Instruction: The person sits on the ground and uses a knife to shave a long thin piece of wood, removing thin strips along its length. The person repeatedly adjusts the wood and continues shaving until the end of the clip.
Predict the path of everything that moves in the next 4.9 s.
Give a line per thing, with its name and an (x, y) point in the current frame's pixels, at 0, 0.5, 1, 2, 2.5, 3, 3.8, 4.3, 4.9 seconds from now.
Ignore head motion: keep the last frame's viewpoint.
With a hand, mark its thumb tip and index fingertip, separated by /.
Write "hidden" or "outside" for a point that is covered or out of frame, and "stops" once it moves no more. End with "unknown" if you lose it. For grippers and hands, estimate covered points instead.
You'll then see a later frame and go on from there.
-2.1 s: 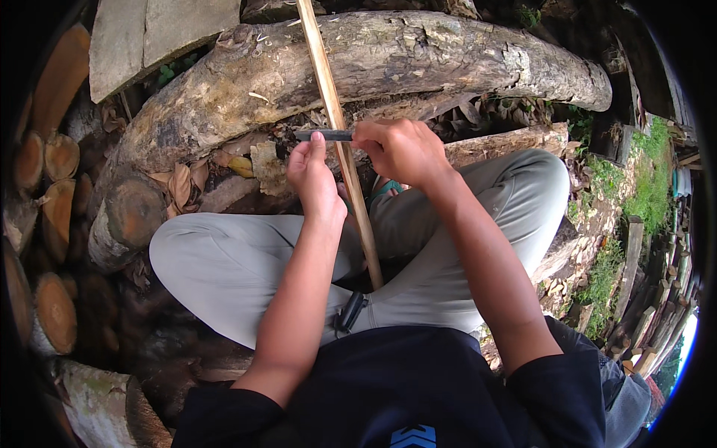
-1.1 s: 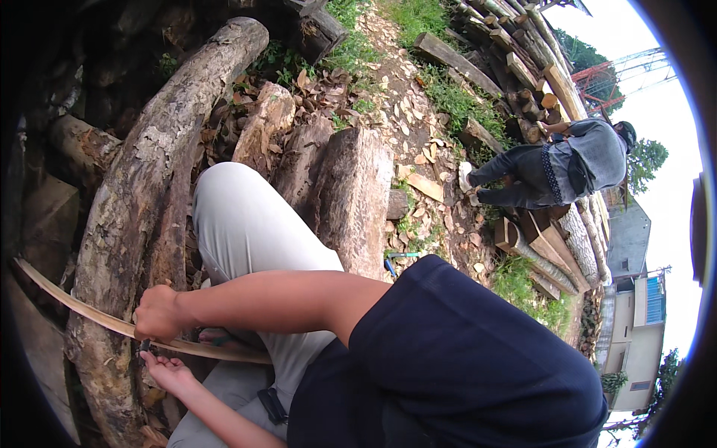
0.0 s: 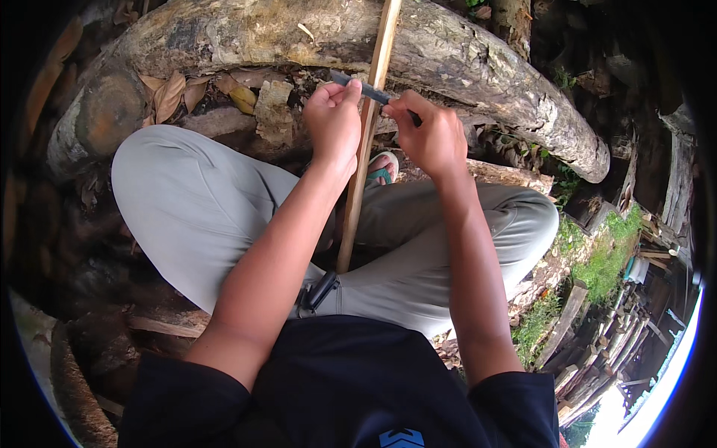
long thin pale wooden strip: (369, 118) (369, 118) (369, 118) (369, 118) (369, 118) (369, 118) (369, 118) (369, 118) (369, 93)
dark-bladed knife with wooden handle: (381, 96) (383, 99) (386, 91) (387, 69) (379, 80) (378, 64) (373, 63) (369, 69) (384, 61)
left hand: (357, 81)/(355, 87) (360, 80)/(361, 85) (363, 71)/(363, 75) (364, 56)/(364, 62) (353, 61)/(349, 65) (356, 46)/(346, 50) (349, 46)/(336, 50) (349, 46)/(337, 49) (367, 82)/(355, 81)
right hand: (399, 109)/(396, 107) (399, 115)/(394, 112) (402, 103)/(398, 103) (404, 86)/(401, 84) (399, 93)/(393, 89) (401, 88)/(397, 77) (394, 84)/(390, 79) (392, 87)/(390, 77) (400, 84)/(397, 74)

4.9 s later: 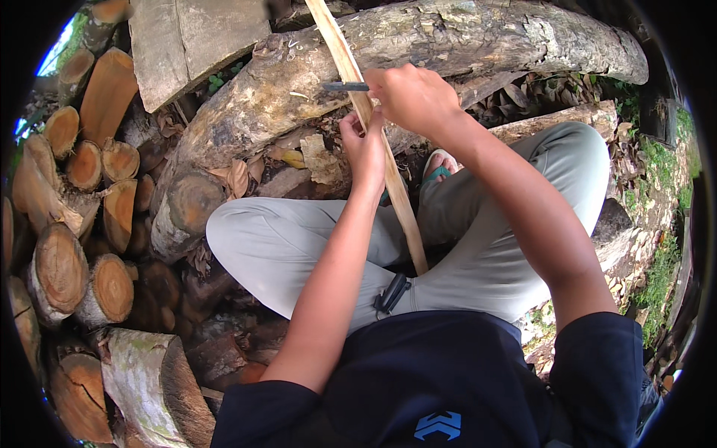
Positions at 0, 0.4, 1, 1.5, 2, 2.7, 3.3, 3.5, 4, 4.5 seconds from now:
long thin pale wooden strip: (367, 118) (370, 114) (397, 164) (335, 44) (386, 98) (375, 109) stops
dark-bladed knife with wooden handle: (363, 86) (365, 85) (376, 95) (372, 91) (382, 80) (398, 113) (403, 114) (400, 114) (386, 115) (384, 113)
left hand: (368, 107)/(364, 110) (382, 108)/(385, 119) (401, 86)/(392, 92) (433, 112)/(423, 116) (430, 133)/(424, 143) (360, 141)/(387, 145) (372, 122)/(388, 132) (371, 120)/(383, 131) (367, 118)/(377, 128) (364, 117)/(375, 124)
right hand: (386, 96)/(381, 89) (389, 90)/(378, 83) (362, 111)/(359, 98) (356, 95)/(358, 83) (407, 78)/(401, 75) (417, 114)/(414, 110) (425, 113)/(422, 113) (424, 117)/(416, 116) (419, 124)/(405, 119) (413, 122)/(404, 118)

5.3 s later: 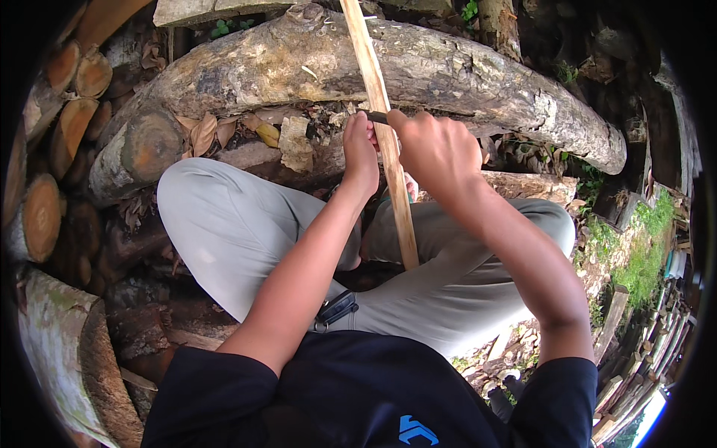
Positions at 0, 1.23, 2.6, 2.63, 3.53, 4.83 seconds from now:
long thin pale wooden strip: (381, 110) (381, 110) (374, 91) (374, 89) (385, 128) (385, 128)
dark-bladed knife with wooden handle: (385, 118) (378, 100) (429, 50) (428, 54) (375, 91) (368, 79)
left hand: (361, 109)/(366, 124) (353, 93)/(362, 104) (358, 69)/(357, 80) (354, 66)/(356, 78) (335, 82)/(347, 100) (339, 74)/(351, 87)
right hand: (411, 134)/(405, 127) (409, 117)/(398, 108) (442, 58)/(445, 52) (441, 62)/(444, 55) (384, 100)/(397, 83) (392, 84)/(390, 81)

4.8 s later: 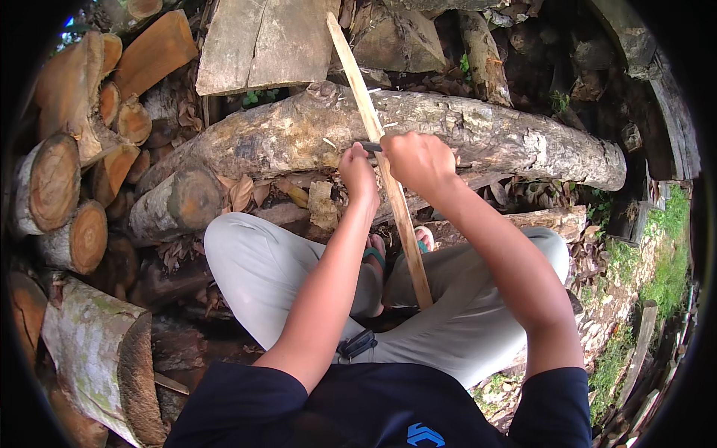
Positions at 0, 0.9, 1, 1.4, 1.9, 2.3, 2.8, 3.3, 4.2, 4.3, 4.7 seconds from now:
dark-bladed knife with wooden handle: (379, 148) (403, 192) (403, 191) (402, 187) (398, 186) (398, 173) (385, 156) (387, 164) (395, 178) (396, 178) (386, 166)
left hand: (355, 145)/(366, 156) (373, 191)/(383, 203) (374, 191)/(383, 202) (372, 187)/(384, 196) (369, 185)/(378, 194) (369, 170)/(380, 181) (359, 153)/(368, 163) (360, 161)/(371, 171) (367, 173)/(377, 182) (366, 174)/(376, 183) (359, 162)/(369, 170)
right hand: (397, 152)/(395, 149) (423, 197)/(418, 194) (421, 198)/(415, 194) (425, 192)/(414, 189) (420, 193)/(411, 189) (417, 177)/(410, 174) (405, 165)/(399, 159) (409, 174)/(401, 169) (415, 183)/(411, 182) (416, 187)/(409, 180) (406, 177)/(401, 169)

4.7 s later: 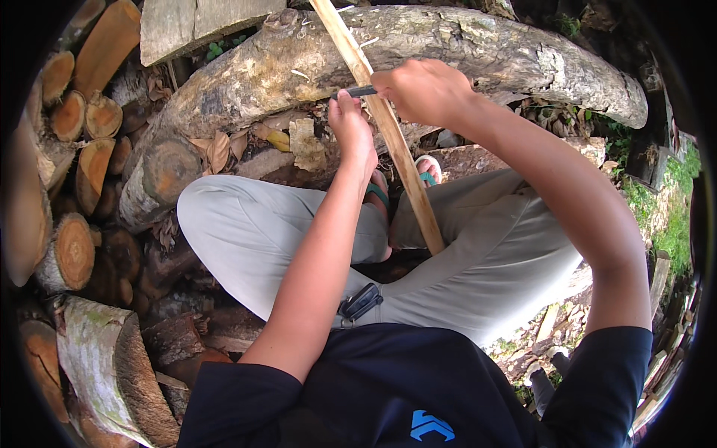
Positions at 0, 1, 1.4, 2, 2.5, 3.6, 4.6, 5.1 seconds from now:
dark-bladed knife with wooden handle: (373, 90) (369, 79) (359, 73) (365, 71) (356, 49) (353, 49) (355, 71) (354, 60)
left hand: (340, 89)/(353, 97) (338, 77)/(350, 85) (328, 75)/(343, 82) (336, 71)/(350, 78) (309, 56)/(319, 71) (335, 50)/(331, 48) (341, 71)/(334, 70) (340, 61)/(333, 61)
right hand: (398, 99)/(390, 90) (394, 85)/(385, 80) (385, 81)/(375, 73) (392, 80)/(383, 72) (362, 51)/(358, 42) (371, 43)/(368, 43) (377, 65)/(371, 63) (379, 60)/(375, 57)

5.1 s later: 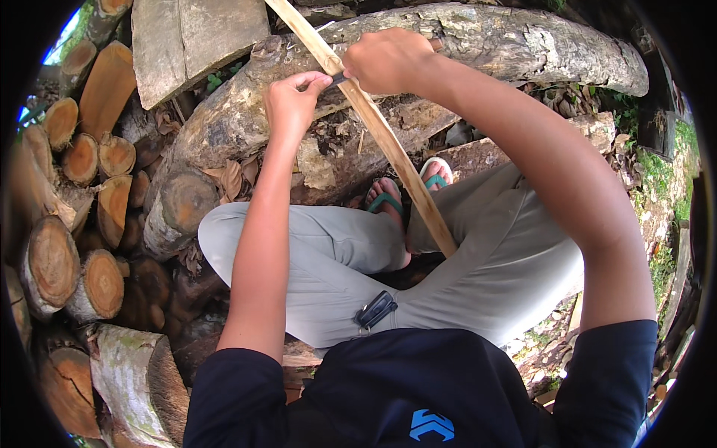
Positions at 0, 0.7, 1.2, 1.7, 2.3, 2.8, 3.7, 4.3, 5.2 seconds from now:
dark-bladed knife with wooden handle: (342, 76) (348, 94) (366, 122) (353, 108) (381, 149) (354, 101) (368, 110) (400, 169) (417, 190)
left hand: (329, 79)/(323, 80) (335, 97)/(328, 97) (355, 128)/(348, 128) (339, 110)/(331, 110) (368, 152)/(359, 149) (340, 102)/(333, 101) (352, 112)/(344, 112) (389, 174)/(380, 175) (403, 195)/(392, 196)
right hand: (364, 73)/(361, 70) (368, 90)/(365, 91) (383, 117)/(388, 115) (370, 109)/(374, 106) (400, 147)/(406, 142) (374, 103)/(378, 98) (391, 112)/(385, 106) (419, 167)/(422, 164) (428, 186)/(429, 184)

